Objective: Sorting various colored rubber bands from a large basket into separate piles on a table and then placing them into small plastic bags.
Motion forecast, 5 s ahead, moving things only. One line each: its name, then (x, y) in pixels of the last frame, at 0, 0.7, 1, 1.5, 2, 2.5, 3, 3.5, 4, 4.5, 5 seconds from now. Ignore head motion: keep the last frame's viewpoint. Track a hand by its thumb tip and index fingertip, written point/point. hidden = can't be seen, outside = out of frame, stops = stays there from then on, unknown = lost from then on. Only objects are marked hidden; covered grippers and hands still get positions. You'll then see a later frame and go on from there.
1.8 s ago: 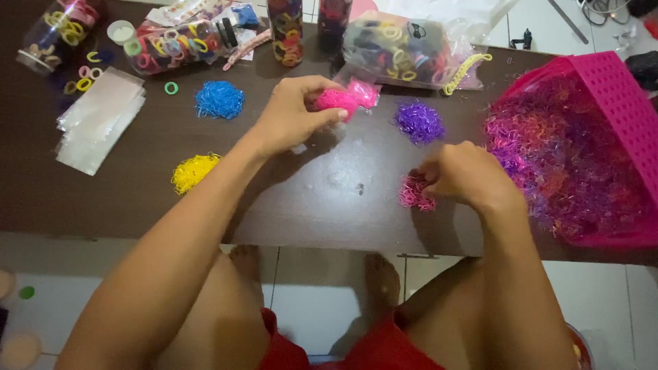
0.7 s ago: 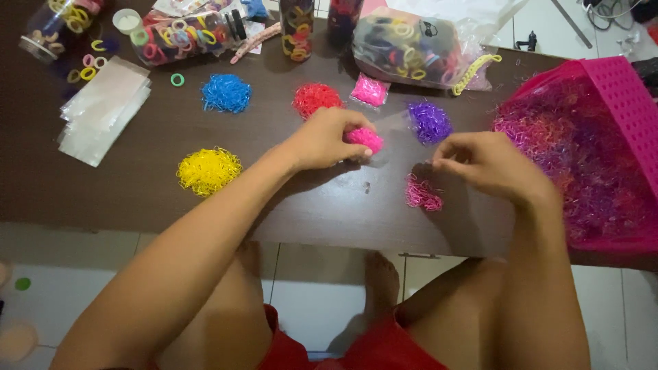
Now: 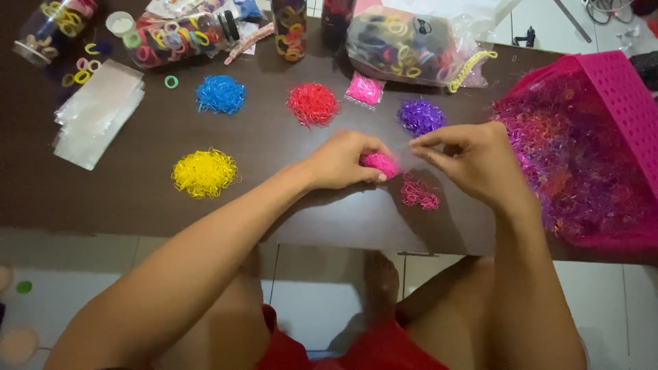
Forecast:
right hand: (420, 152)/(413, 145) (419, 143)/(418, 140) (418, 154)/(418, 150) (405, 189)/(402, 177) (404, 186)/(395, 169) (415, 186)/(405, 170) (416, 188)/(402, 177) (415, 188)/(393, 168) (446, 181)/(412, 155) (421, 187)/(394, 166) (438, 184)/(405, 165)

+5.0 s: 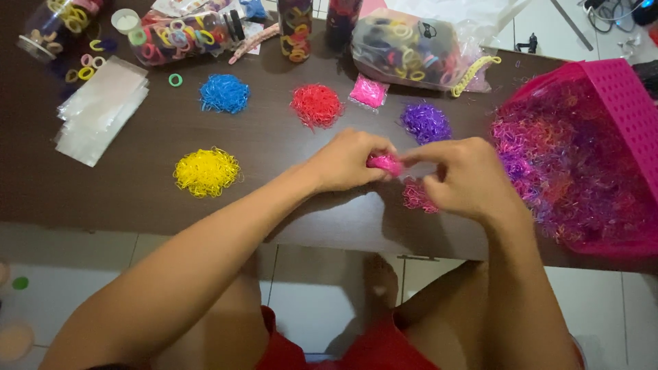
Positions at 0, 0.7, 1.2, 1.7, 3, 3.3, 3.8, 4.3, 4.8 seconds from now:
small clear bag of pink rubber bands: (386, 164) (383, 166) (382, 168) (385, 167) (370, 136) (371, 138) (374, 150) (384, 169) (384, 165)
left hand: (383, 179)/(393, 161) (387, 179)/(395, 163) (385, 182)/(396, 167) (386, 181)/(395, 167) (374, 150)/(378, 131) (375, 152)/(378, 132) (375, 166)/(380, 146) (379, 182)/(389, 168) (383, 181)/(392, 161)
right hand: (440, 184)/(407, 165) (433, 190)/(401, 176) (423, 187)/(393, 172) (436, 177)/(400, 162) (440, 188)/(426, 183) (435, 193)/(432, 186) (437, 160)/(433, 149) (435, 146)/(436, 135) (427, 149)/(428, 142)

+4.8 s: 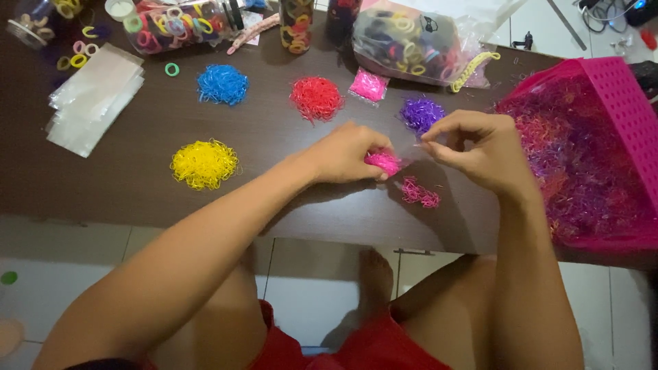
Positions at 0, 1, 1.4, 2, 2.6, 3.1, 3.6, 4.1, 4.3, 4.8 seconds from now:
small clear bag of pink rubber bands: (383, 161) (382, 161) (380, 162) (382, 158) (378, 161) (359, 111) (361, 115) (365, 125) (368, 130) (380, 156)
left hand: (382, 177)/(392, 158) (378, 173)/(388, 155) (379, 172)/(390, 161) (382, 170)/(390, 157) (378, 172)/(389, 163) (359, 125)/(368, 100) (364, 129)/(370, 104) (366, 137)/(374, 122) (370, 144)/(377, 131) (377, 171)/(384, 157)
right hand: (428, 146)/(429, 139) (414, 175)/(398, 156) (406, 179)/(386, 161) (428, 173)/(401, 151) (406, 178)/(388, 166) (461, 181)/(452, 169) (446, 202)/(442, 189) (446, 178)/(442, 172) (450, 171)/(445, 162) (446, 130)/(449, 119)

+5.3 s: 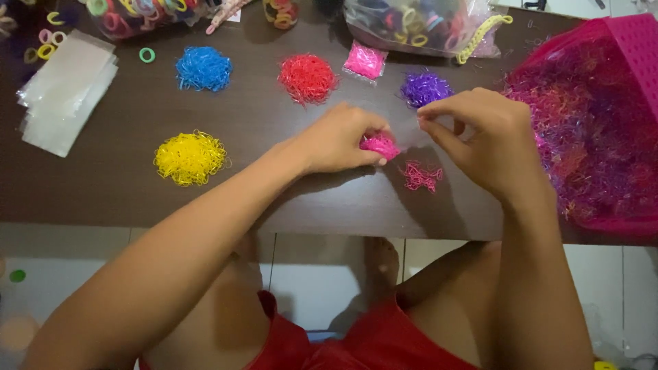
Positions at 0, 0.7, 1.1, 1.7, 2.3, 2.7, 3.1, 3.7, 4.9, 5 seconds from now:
small clear bag of pink rubber bands: (380, 147) (383, 146) (383, 147) (385, 151) (381, 148) (382, 148) (384, 151) (354, 95) (359, 114) (359, 116)
small clump of loose pink rubber bands: (421, 177) (421, 177) (421, 177) (421, 177) (421, 177) (421, 177) (421, 177) (421, 177) (404, 182) (404, 182)
left hand: (377, 162)/(386, 143) (375, 160)/(389, 139) (377, 162)/(389, 144) (380, 162)/(391, 149) (375, 161)/(391, 144) (375, 161)/(390, 144) (381, 161)/(385, 151) (354, 112)/(363, 84) (362, 130)/(367, 106) (361, 134)/(367, 109)
right hand: (427, 128)/(425, 111) (435, 155)/(416, 137) (424, 163)/(407, 143) (414, 172)/(390, 143) (418, 166)/(401, 151) (420, 165)/(399, 143) (414, 170)/(391, 144) (436, 167)/(432, 154) (411, 173)/(401, 165) (413, 171)/(401, 165)

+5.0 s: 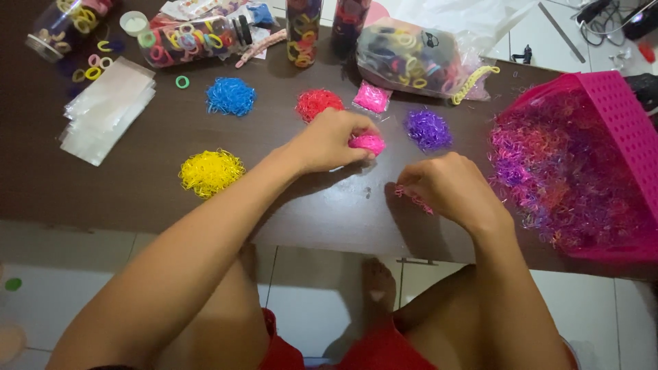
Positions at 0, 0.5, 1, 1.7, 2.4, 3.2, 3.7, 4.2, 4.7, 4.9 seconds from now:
small clear bag of pink rubber bands: (368, 144) (369, 145) (370, 148) (369, 154) (379, 167) (380, 171) (380, 170) (359, 117) (361, 122) (361, 125)
small clump of loose pink rubber bands: (413, 198) (396, 194) (399, 193) (406, 192) (406, 192) (406, 192) (406, 192) (392, 192) (393, 194) (399, 191)
left hand: (370, 159)/(375, 138) (369, 161)/(376, 140) (367, 163)/(375, 143) (367, 166)/(374, 149) (380, 182)/(386, 164) (380, 182)/(390, 168) (373, 180)/(390, 163) (363, 130)/(367, 106) (367, 137)/(372, 115) (366, 142)/(370, 120)
right hand: (415, 194)/(404, 189) (398, 190)/(394, 183) (399, 196)/(394, 191) (414, 170)/(409, 161) (416, 150)/(417, 140) (402, 187)/(397, 170) (405, 181)/(393, 163) (389, 213)/(387, 187) (392, 203)/(397, 197) (392, 199)/(399, 191)

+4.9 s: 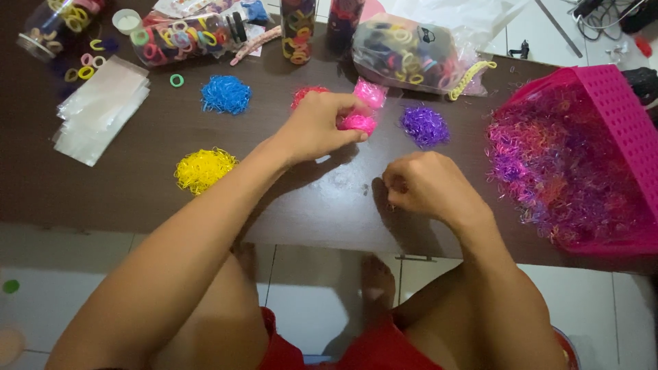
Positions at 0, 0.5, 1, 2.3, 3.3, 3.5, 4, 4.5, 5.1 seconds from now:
small clear bag of pink rubber bands: (359, 123) (359, 134) (361, 134) (374, 157) (380, 165) (382, 164) (383, 163) (381, 161) (383, 169)
left hand: (364, 140)/(368, 118) (361, 148)/(366, 127) (363, 150)/(368, 129) (372, 172)/(379, 155) (379, 177)/(390, 161) (380, 176)/(390, 162) (379, 176)/(390, 161) (379, 174)/(391, 158) (377, 178)/(390, 168)
right hand: (391, 198)/(397, 189) (409, 184)/(411, 178) (410, 175)/(403, 170) (416, 136)/(419, 135) (409, 185)/(399, 170) (412, 179)/(403, 164) (417, 181)/(405, 165) (417, 186)/(407, 169) (409, 192)/(385, 171)

